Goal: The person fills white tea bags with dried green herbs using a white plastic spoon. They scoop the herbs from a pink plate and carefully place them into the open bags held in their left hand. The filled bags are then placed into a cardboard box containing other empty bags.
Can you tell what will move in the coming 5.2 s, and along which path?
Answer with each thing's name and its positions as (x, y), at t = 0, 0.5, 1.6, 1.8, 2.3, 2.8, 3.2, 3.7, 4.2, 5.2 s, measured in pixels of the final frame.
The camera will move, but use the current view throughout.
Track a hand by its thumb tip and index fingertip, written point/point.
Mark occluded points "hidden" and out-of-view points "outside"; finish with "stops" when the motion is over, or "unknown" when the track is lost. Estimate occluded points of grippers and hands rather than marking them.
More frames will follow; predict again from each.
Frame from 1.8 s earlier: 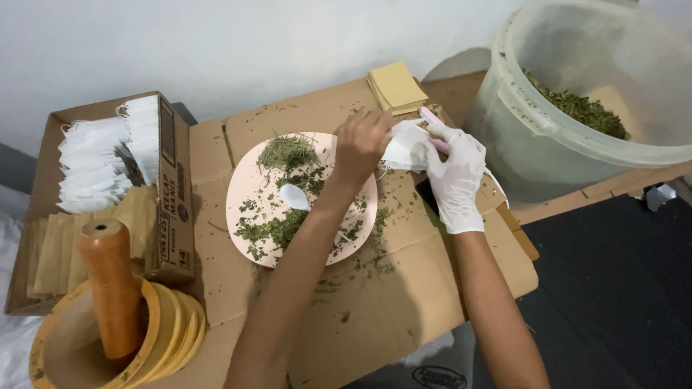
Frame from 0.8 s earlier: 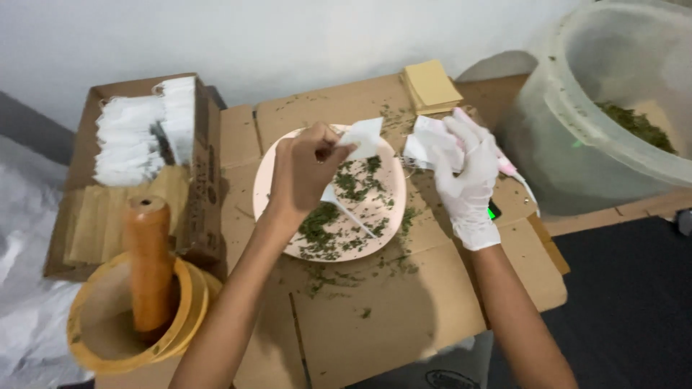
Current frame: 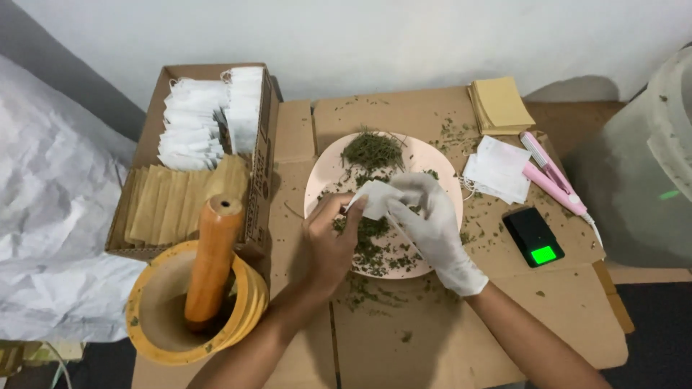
white tea bag: (376, 199) (378, 212) (379, 231) (386, 230) (370, 208) (360, 200) (367, 205) (356, 195) (333, 187) (340, 194)
white plastic spoon: (385, 211) (385, 211) (385, 211) (385, 211) (385, 211) (385, 211) (383, 213) (381, 216) (379, 219) (440, 193)
left hand: (360, 199)/(362, 210) (378, 219)/(368, 220) (403, 254)/(393, 206) (400, 249)/(391, 210) (378, 221)/(366, 193) (368, 213)/(350, 186) (359, 212)/(348, 196) (354, 203)/(331, 182) (347, 193)/(333, 173) (352, 195)/(341, 173)
right hand: (387, 198)/(395, 176) (395, 208)/(376, 207) (402, 220)/(392, 220) (402, 220)/(391, 223) (409, 208)/(405, 198) (361, 242)/(379, 202) (387, 211)/(388, 209) (379, 221)/(397, 189) (400, 235)/(404, 223) (473, 205)/(469, 197)

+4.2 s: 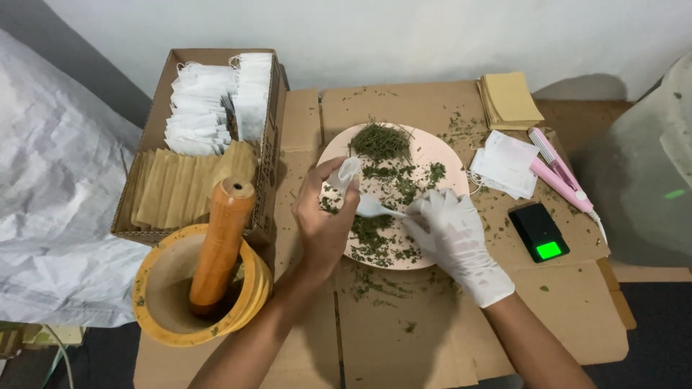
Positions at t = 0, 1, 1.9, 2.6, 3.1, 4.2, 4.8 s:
white tea bag: (345, 175) (351, 182) (366, 191) (368, 194) (334, 170) (324, 171) (327, 168)
white plastic spoon: (386, 211) (448, 187) (436, 186) (411, 179) (375, 249) (364, 206) (376, 183)
left hand: (358, 182)/(345, 160) (363, 184)/(353, 161) (379, 197)/(365, 167) (383, 202)/(372, 172) (350, 177)/(326, 154) (344, 174)/(314, 152) (345, 175)/(316, 150)
right hand: (407, 227)/(412, 216) (482, 198)/(479, 191) (467, 191)/(466, 186) (476, 172)/(436, 169) (406, 256)/(393, 247) (382, 214)/(374, 213) (395, 179)/(393, 179)

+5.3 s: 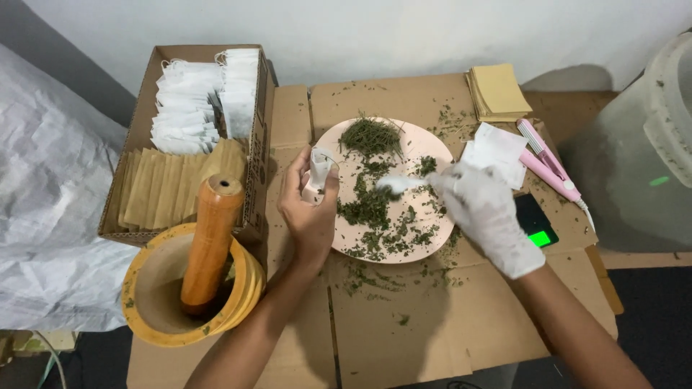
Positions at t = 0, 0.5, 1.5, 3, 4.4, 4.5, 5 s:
white tea bag: (319, 170) (322, 170) (335, 173) (357, 186) (374, 180) (378, 179) (377, 171)
white plastic spoon: (412, 183) (409, 209) (405, 185) (418, 144) (387, 122) (384, 114) (392, 122)
left hand: (337, 172)/(309, 149) (341, 172)/(315, 150) (353, 179)/(330, 153) (374, 194)/(357, 160) (395, 196)/(356, 171) (395, 193)/(361, 172) (380, 176)/(374, 176)
right hand: (437, 185)/(429, 183) (436, 227)/(435, 219) (428, 195)/(423, 190) (452, 177)/(440, 162) (396, 147)/(396, 138) (391, 134)/(395, 128) (412, 148)/(403, 143)

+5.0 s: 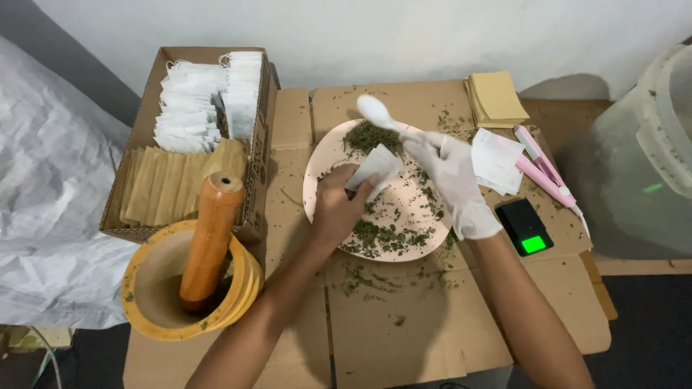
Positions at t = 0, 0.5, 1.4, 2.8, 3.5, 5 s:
white tea bag: (375, 172) (374, 173) (346, 165) (379, 180) (390, 190) (317, 161)
white plastic spoon: (390, 123) (383, 154) (401, 164) (392, 143) (396, 158) (374, 185)
left hand: (377, 176)/(372, 177) (397, 200)/(361, 154) (365, 171)/(343, 145) (375, 172)/(374, 172) (395, 199)/(387, 170) (336, 165)/(312, 144)
right hand: (409, 149)/(401, 144) (384, 164)/(389, 173) (423, 165)/(422, 160) (396, 172)/(392, 167) (402, 184)/(402, 187) (392, 190)/(388, 185)

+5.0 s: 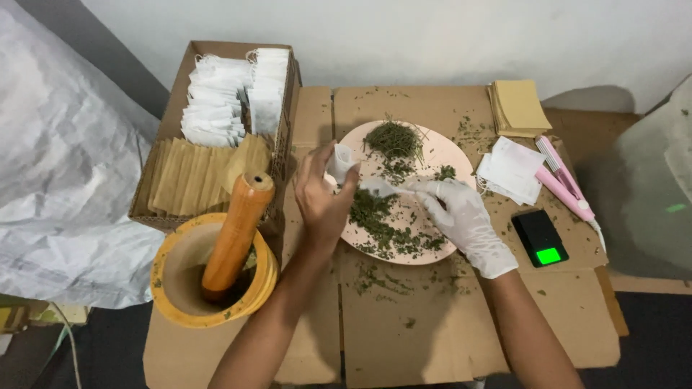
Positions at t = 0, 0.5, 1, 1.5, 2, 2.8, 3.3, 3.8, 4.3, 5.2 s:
white tea bag: (341, 163) (340, 163) (346, 164) (345, 164) (354, 168) (367, 185) (354, 171) (336, 161) stops
white plastic spoon: (394, 190) (388, 182) (421, 205) (434, 227) (409, 202) (408, 172) (422, 162) (392, 216) (391, 212) (411, 193)
left hand: (358, 168)/(337, 146) (358, 166)/(334, 146) (364, 170)/(339, 146) (365, 172)/(341, 148) (370, 176)/(347, 151) (388, 189)/(369, 161) (371, 177)/(351, 154) (357, 164)/(332, 144) (358, 166)/(334, 147) (360, 166)/(336, 148)
right hand: (412, 196)/(408, 191) (403, 180)/(394, 179) (448, 210)/(436, 206) (459, 232)/(447, 229) (435, 211)/(425, 207) (434, 169)/(427, 177) (445, 174)/(443, 168) (410, 230)/(405, 221) (412, 218)/(405, 210) (435, 197)/(420, 194)

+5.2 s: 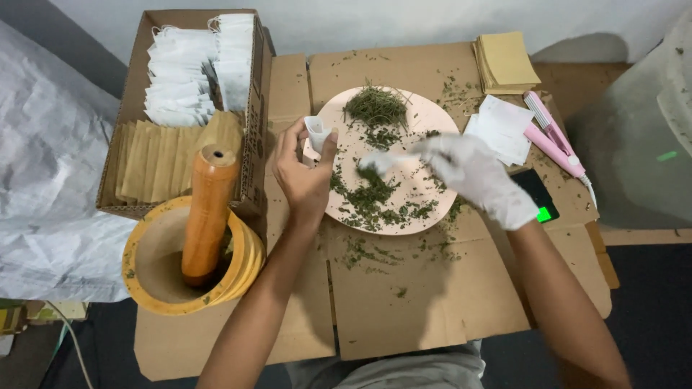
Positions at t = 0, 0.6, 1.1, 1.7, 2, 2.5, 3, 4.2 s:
white tea bag: (317, 133) (317, 132) (332, 139) (347, 151) (354, 149) (338, 144) (336, 143) (329, 137)
white plastic spoon: (394, 160) (391, 200) (403, 169) (386, 131) (369, 136) (444, 117) (463, 126) (387, 215)
left hand: (338, 134)/(311, 117) (335, 135)/(309, 118) (351, 143)/(327, 123) (365, 160)/(347, 134) (366, 161)/(350, 134) (354, 150)/(334, 126) (355, 148)/(333, 124) (343, 141)/(323, 117)
right hand: (419, 163)/(404, 160) (419, 227)/(405, 216) (440, 182)/(430, 176) (420, 127)/(409, 129) (399, 134)/(407, 155) (470, 128)/(464, 121) (492, 139)/(480, 129) (420, 228)/(411, 212)

